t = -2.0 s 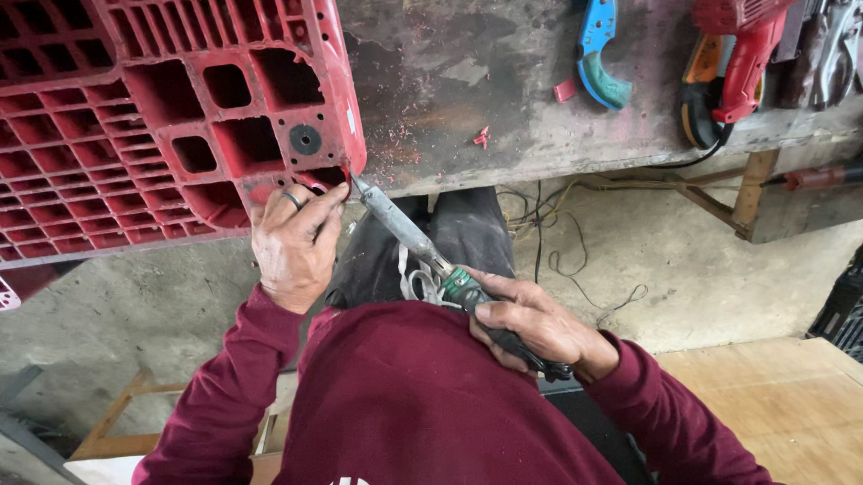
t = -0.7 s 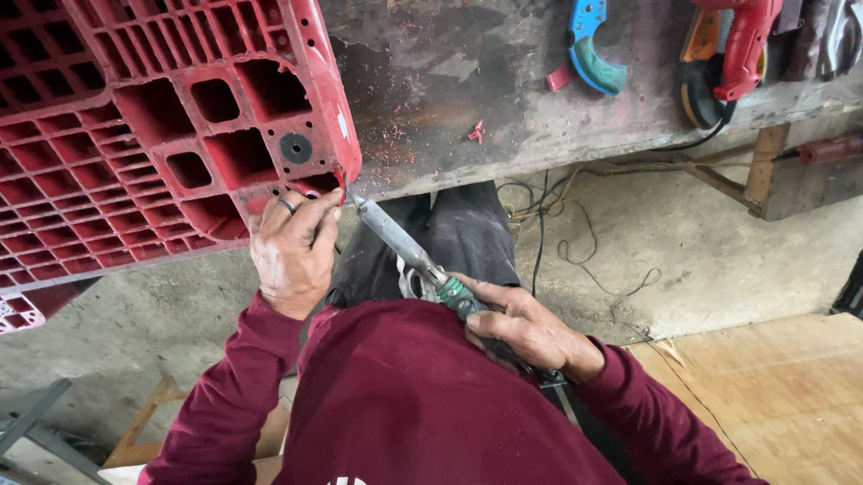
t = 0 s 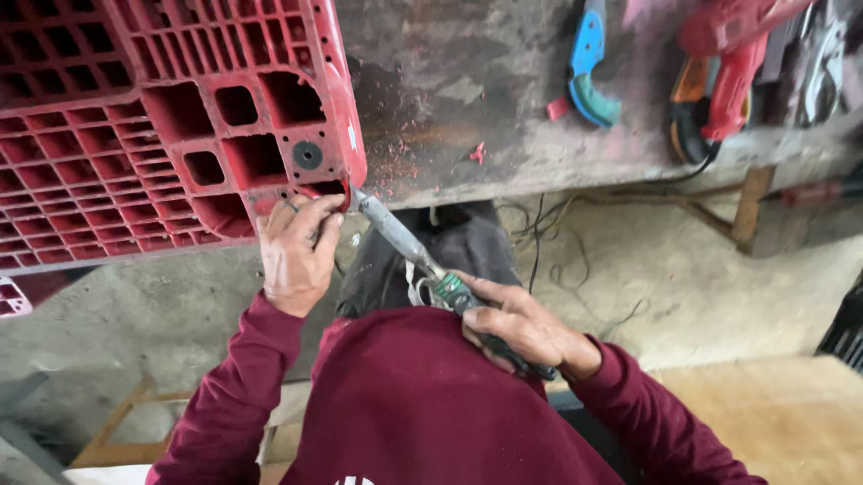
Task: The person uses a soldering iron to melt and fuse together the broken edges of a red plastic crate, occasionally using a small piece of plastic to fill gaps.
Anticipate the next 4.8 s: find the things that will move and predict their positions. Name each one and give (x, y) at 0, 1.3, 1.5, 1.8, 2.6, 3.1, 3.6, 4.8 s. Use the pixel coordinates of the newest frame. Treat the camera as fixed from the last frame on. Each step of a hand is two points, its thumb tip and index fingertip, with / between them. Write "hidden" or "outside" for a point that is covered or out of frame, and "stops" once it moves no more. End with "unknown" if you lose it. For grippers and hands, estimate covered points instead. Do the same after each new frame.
soldering iron with green handle: (436, 272) (420, 307) (421, 308) (429, 306) (433, 279) (436, 295) (439, 282) (421, 305)
left hand: (340, 218)/(342, 204) (362, 210)/(370, 199) (364, 210)/(372, 199) (363, 213)/(371, 202) (360, 216)/(369, 204) (360, 215)/(363, 204) (359, 217)/(361, 208) (384, 216)/(398, 203)
right hand: (474, 317)/(442, 276) (442, 357)/(422, 308) (445, 358)/(425, 308) (452, 353)/(429, 302) (452, 332)/(440, 277) (460, 345)/(441, 292) (465, 331)/(443, 278) (431, 355)/(420, 301)

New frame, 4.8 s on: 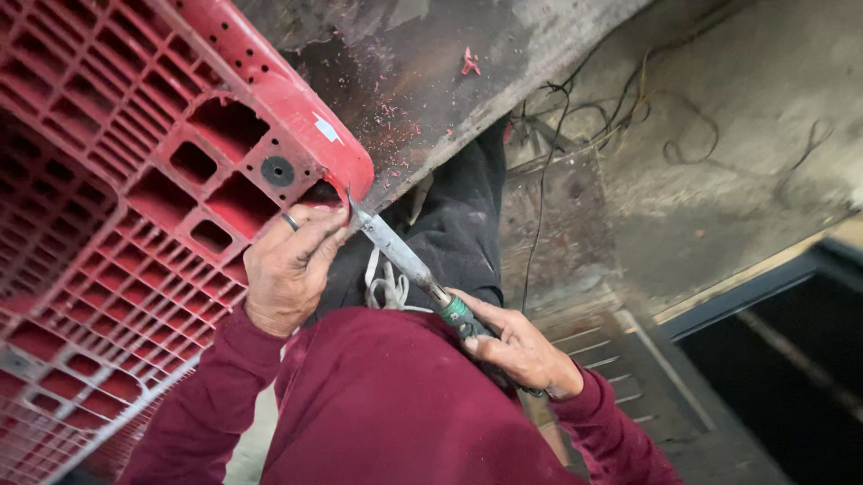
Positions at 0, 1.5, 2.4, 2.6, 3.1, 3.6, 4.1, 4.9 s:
soldering iron with green handle: (440, 295) (444, 299) (439, 309) (442, 306) (450, 290) (459, 277) (465, 286) (462, 273)
left hand: (340, 231)/(343, 213) (364, 235)/(365, 218) (362, 228)/(360, 210) (360, 230)/(363, 212) (357, 235)/(359, 218) (352, 236)/(355, 221) (350, 239)/(350, 224) (346, 243)/(346, 227)
right hand: (465, 345)/(443, 289) (462, 351)/(445, 296) (458, 361)/(444, 302) (461, 358)/(445, 299) (472, 341)/(458, 288) (487, 327)/(461, 271) (494, 338)/(471, 280) (499, 322)/(472, 269)

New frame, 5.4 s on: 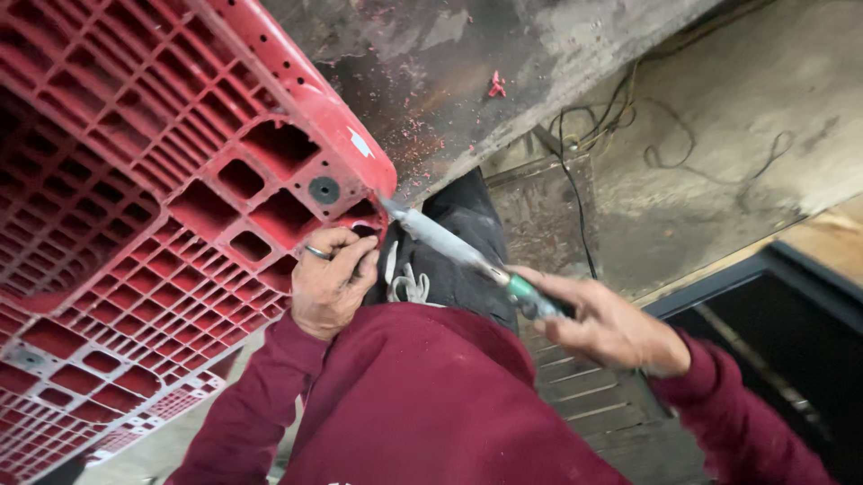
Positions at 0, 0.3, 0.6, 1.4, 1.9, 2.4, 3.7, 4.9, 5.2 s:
soldering iron with green handle: (498, 276) (495, 270) (491, 240) (525, 253) (469, 295) (444, 299) (427, 299) (461, 312) (428, 313)
left hand: (374, 255)/(371, 240) (372, 249)/(367, 240) (378, 247)/(370, 236) (399, 268)/(354, 235) (355, 248)/(347, 234) (356, 242)/(352, 232) (355, 241)/(353, 234) (359, 247)/(359, 243) (358, 249)/(354, 243)
right hand: (543, 328)/(506, 271) (537, 326)/(513, 255) (538, 296)/(511, 224) (585, 298)/(546, 237) (526, 323)/(475, 319) (503, 333)/(441, 322) (477, 337)/(421, 317) (458, 379)/(474, 316) (434, 366)/(441, 319)

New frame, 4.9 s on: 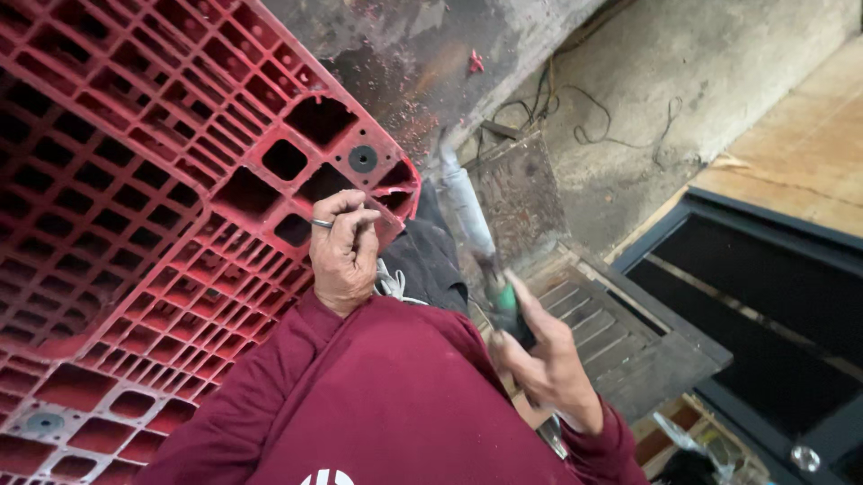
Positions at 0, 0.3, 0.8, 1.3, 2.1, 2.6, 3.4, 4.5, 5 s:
soldering iron with green handle: (492, 272) (458, 279) (457, 259) (456, 217) (332, 301) (342, 304) (366, 305) (385, 305) (387, 304)
left hand: (369, 223)/(374, 216) (369, 224)/(370, 215) (368, 224)/(369, 213) (438, 305)/(451, 274) (318, 373)/(302, 359) (339, 365)/(326, 352) (383, 360)/(364, 358) (409, 366)/(389, 363) (412, 358)/(392, 361)
right hand: (500, 338)/(505, 275) (468, 333)/(476, 280) (463, 321)/(477, 269) (432, 292)/(474, 247) (457, 183)/(448, 161) (423, 145)/(406, 128) (339, 140)/(354, 125) stops

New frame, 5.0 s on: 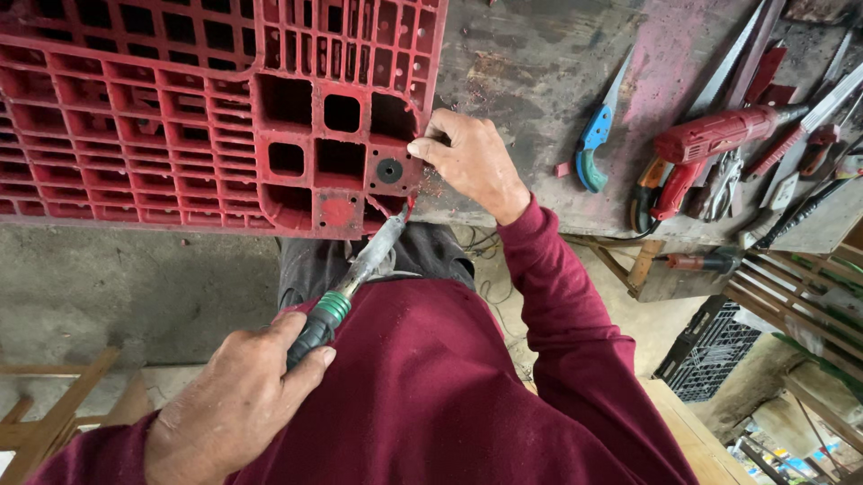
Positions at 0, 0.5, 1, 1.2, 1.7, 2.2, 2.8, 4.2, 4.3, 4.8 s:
soldering iron with green handle: (345, 291) (349, 290) (353, 287) (353, 283) (346, 271) (338, 272) (347, 265) (363, 269) stops
left hand: (337, 352)/(304, 340) (332, 371)/(324, 353) (347, 350)/(318, 343) (343, 343)/(319, 342) (332, 327)/(292, 333) (317, 322)/(280, 346) (319, 307)/(282, 316) (345, 322)/(300, 338) (343, 322)/(297, 339) (338, 319)/(305, 343)
right hand: (417, 146)/(431, 147) (417, 144)/(432, 144) (417, 143)/(433, 143) (418, 144)/(433, 143) (421, 140)/(437, 141) (423, 140)/(440, 143) stops

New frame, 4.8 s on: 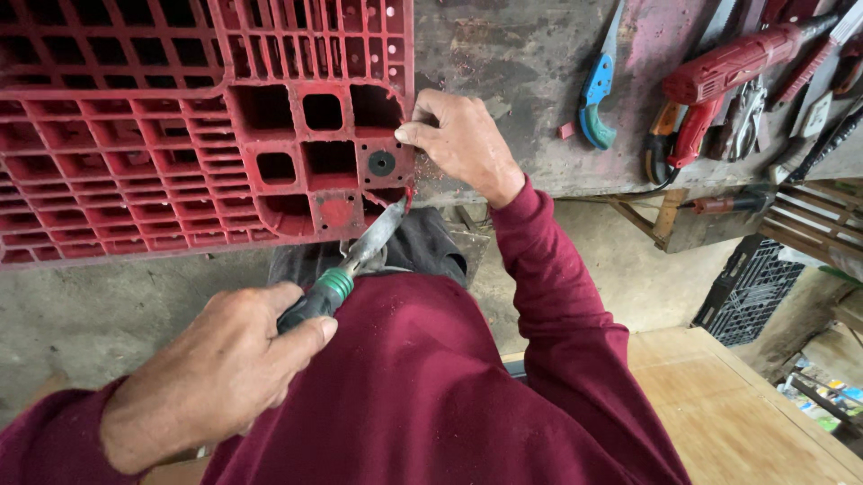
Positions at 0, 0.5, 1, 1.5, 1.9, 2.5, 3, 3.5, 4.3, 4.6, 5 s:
soldering iron with green handle: (345, 271) (347, 271) (346, 269) (346, 266) (341, 268) (342, 277) (342, 274) (342, 273) (345, 273) (329, 310) (417, 209)
left hand: (321, 328)/(291, 354) (323, 323)/(298, 355) (332, 324)/(301, 353) (328, 321)/(297, 351) (324, 320)/(293, 335) (323, 326)/(290, 356) (321, 325)/(289, 346) (322, 329)/(286, 342) (323, 327)/(288, 360) (279, 390)/(277, 384) (415, 291)/(388, 245)
right hand: (403, 132)/(419, 130) (403, 135)/(422, 131) (402, 135)/(420, 132) (402, 133)/(420, 132) (403, 133)/(421, 131) (404, 133)/(423, 134) (403, 134)/(421, 130) (403, 134)/(423, 130) (406, 130)/(425, 128) (510, 97)/(509, 107) (432, 275)/(413, 247)

